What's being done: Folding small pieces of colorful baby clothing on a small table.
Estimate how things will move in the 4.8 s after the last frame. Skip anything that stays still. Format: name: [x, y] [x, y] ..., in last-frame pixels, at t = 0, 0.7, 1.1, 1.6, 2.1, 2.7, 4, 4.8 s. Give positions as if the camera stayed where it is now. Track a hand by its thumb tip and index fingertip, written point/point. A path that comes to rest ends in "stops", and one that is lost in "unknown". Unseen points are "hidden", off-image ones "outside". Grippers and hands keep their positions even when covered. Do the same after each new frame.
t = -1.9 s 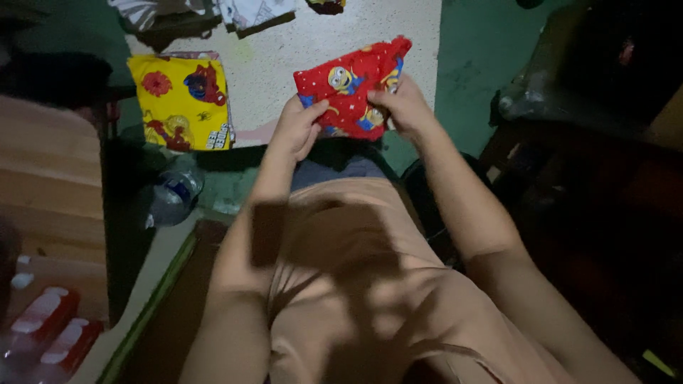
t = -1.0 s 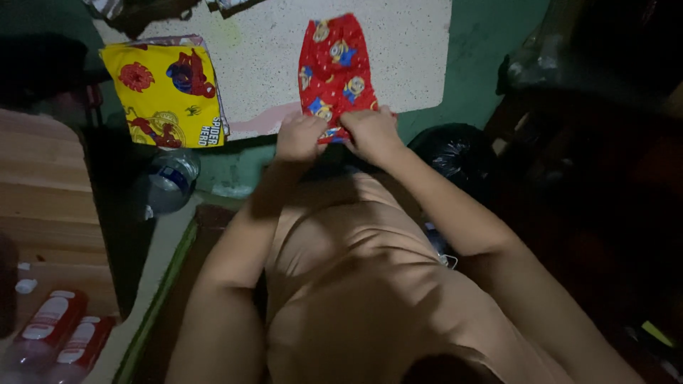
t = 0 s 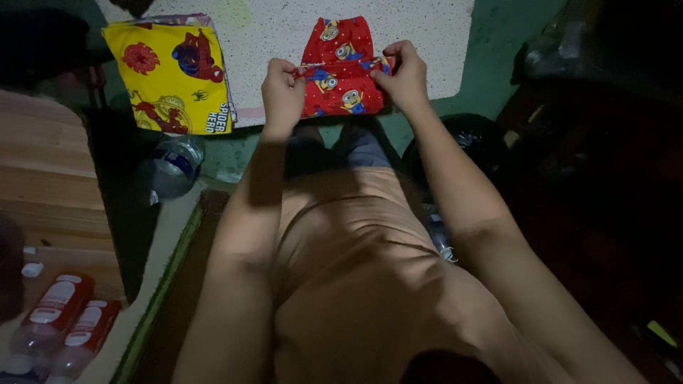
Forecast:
red Minion-print baby shorts: [343, 70] [332, 63] [324, 85] [336, 76] [327, 80] [344, 69] [356, 48] [373, 46]
left hand: [300, 78]/[291, 69] [305, 113]/[302, 109] [302, 131]/[300, 126] [294, 122]/[297, 112] [292, 118]/[292, 110] [315, 94]/[306, 89] [325, 33]/[319, 24] [349, 34]/outside
right hand: [374, 72]/[390, 52] [376, 119]/[374, 106] [340, 53]/[349, 3] [377, 20]/outside [340, 95]/[336, 79] [337, 145]/[349, 107] [394, 54]/[398, 24] [401, 37]/[413, 19]

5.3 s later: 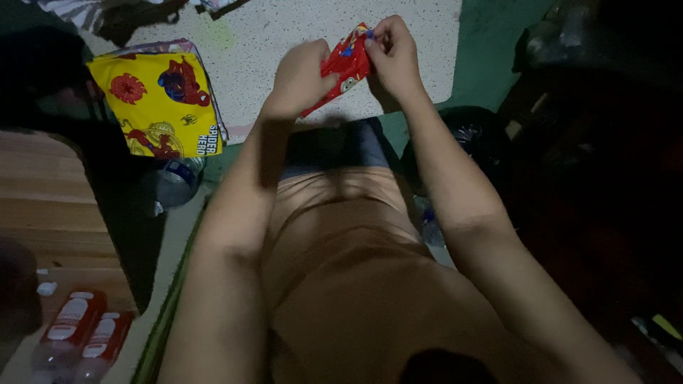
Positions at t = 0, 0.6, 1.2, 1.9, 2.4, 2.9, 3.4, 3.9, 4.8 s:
red Minion-print baby shorts: [345, 66] [331, 84] [323, 93] [323, 114] [345, 122] [361, 118] [335, 85] outside outside
left hand: [336, 78]/[323, 62] [321, 85]/[314, 66] [318, 83]/[312, 66] [324, 112]/[318, 84] [337, 102]/[326, 82] [342, 96]/[345, 99] [318, 73]/[319, 63] [212, 51]/[199, 38] outside
right hand: [368, 41]/[377, 33] [353, 66]/[348, 63] [339, 84]/[336, 66] [339, 98]/[334, 90] [352, 105]/[353, 89] [376, 113]/[369, 78] [341, 90]/[332, 58] outside outside

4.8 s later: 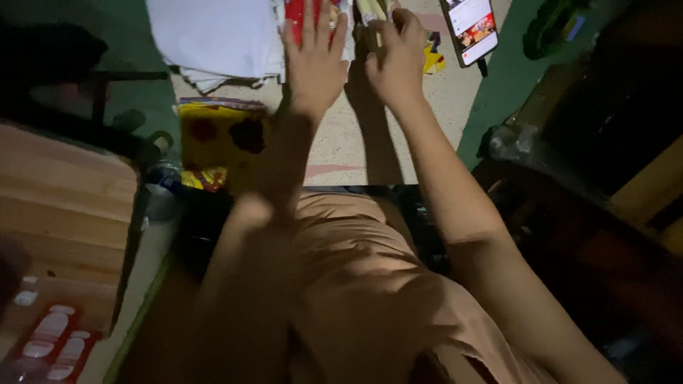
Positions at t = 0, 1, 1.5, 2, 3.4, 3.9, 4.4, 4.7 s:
red Minion-print baby shorts: [309, 17] [306, 96] stops
pale yellow Spider-Man baby shorts: [403, 34] [418, 123] [397, 133] [375, 222] [344, 264] [331, 261] [327, 263] [330, 271]
left hand: [346, 59]/[341, 12] [404, 115]/[391, 94] [412, 211]/[409, 202] [355, 320]/[360, 310] [300, 354]/[289, 352] [270, 363]/[259, 359] [240, 346]/[228, 345] [245, 354]/[233, 353]
right hand: [378, 53]/[380, 21] [459, 173]/[462, 158] [442, 222]/[440, 210] [411, 277]/[413, 260] [382, 355]/[377, 353] [397, 339]/[395, 332] [401, 347]/[412, 341] [396, 361]/[407, 362]

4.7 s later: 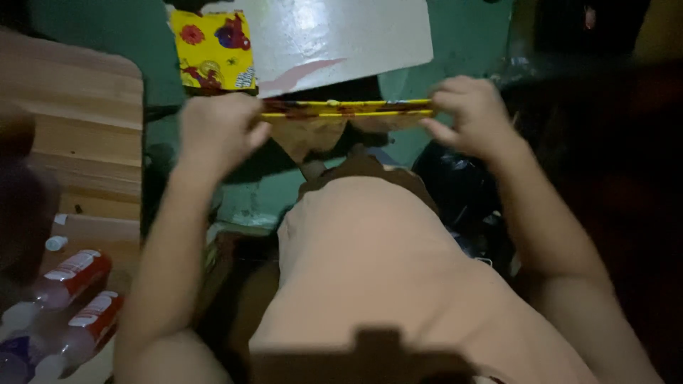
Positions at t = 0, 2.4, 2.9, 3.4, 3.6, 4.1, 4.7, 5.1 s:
pale yellow Spider-Man baby shorts: [344, 117] outside [359, 28] [355, 16] [367, 18] [372, 35] [374, 36] [379, 39]
left hand: [262, 123]/[248, 115] [357, 11]/outside [327, 70]/[313, 61] [299, 28]/[293, 28] [305, 9]/[301, 4] [318, 6]/[309, 17] [320, 37]/[310, 11] [323, 37]/[320, 38]
right hand: [427, 123]/[437, 110] [396, 1]/outside unknown

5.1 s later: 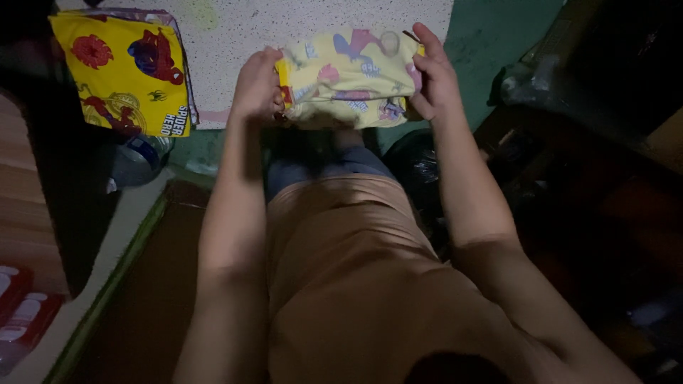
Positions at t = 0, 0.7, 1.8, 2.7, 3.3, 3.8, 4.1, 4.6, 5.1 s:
pale yellow Spider-Man baby shorts: [347, 78] [336, 91] [344, 79] [353, 64] [340, 137] [343, 70] [352, 53] [350, 49] [340, 54]
left hand: [278, 60]/[276, 54] [244, 63]/[240, 59] [287, 72]/[280, 80] [294, 19]/[283, 24] [248, 153]/[241, 146] [256, 20]/[251, 22] [285, 16]/[278, 2] [292, 73]/[276, 72] [317, 130]/[319, 122]
right hand: [414, 61]/[416, 24] [419, 83]/[414, 57] [417, 65]/[422, 47] [426, 31]/[430, 20] [426, 149]/[418, 146] [436, 43]/[438, 30] [430, 21]/[429, 6] [432, 46]/[444, 33] [407, 88]/[414, 87]

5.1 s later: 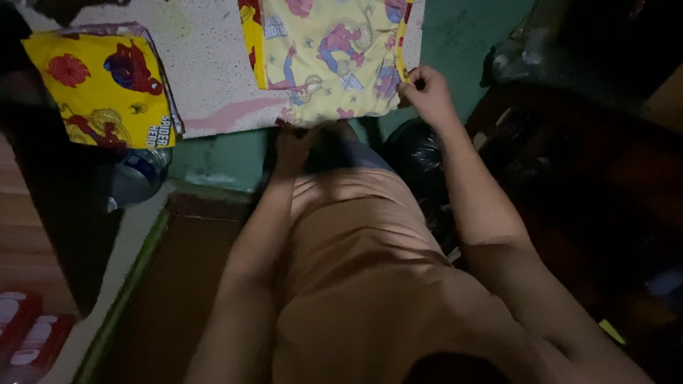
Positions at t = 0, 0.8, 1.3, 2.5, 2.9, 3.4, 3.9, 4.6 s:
pale yellow Spider-Man baby shorts: [331, 55] [330, 66] [330, 67] [335, 66] [343, 61] [341, 70] [347, 59] [353, 65]
left hand: [313, 133]/[315, 125] [317, 141]/[317, 130] [298, 127]/[303, 114] [299, 153]/[300, 147] [281, 140]/[282, 132] [291, 148]/[290, 141] [300, 17]/[294, 14] outside
right hand: [400, 85]/[407, 83] [399, 97]/[401, 91] [395, 105]/[398, 102] [402, 104]/[409, 102] [409, 97]/[419, 97] [402, 123]/[400, 112] [406, 72]/[411, 64] [408, 65]/[416, 63]

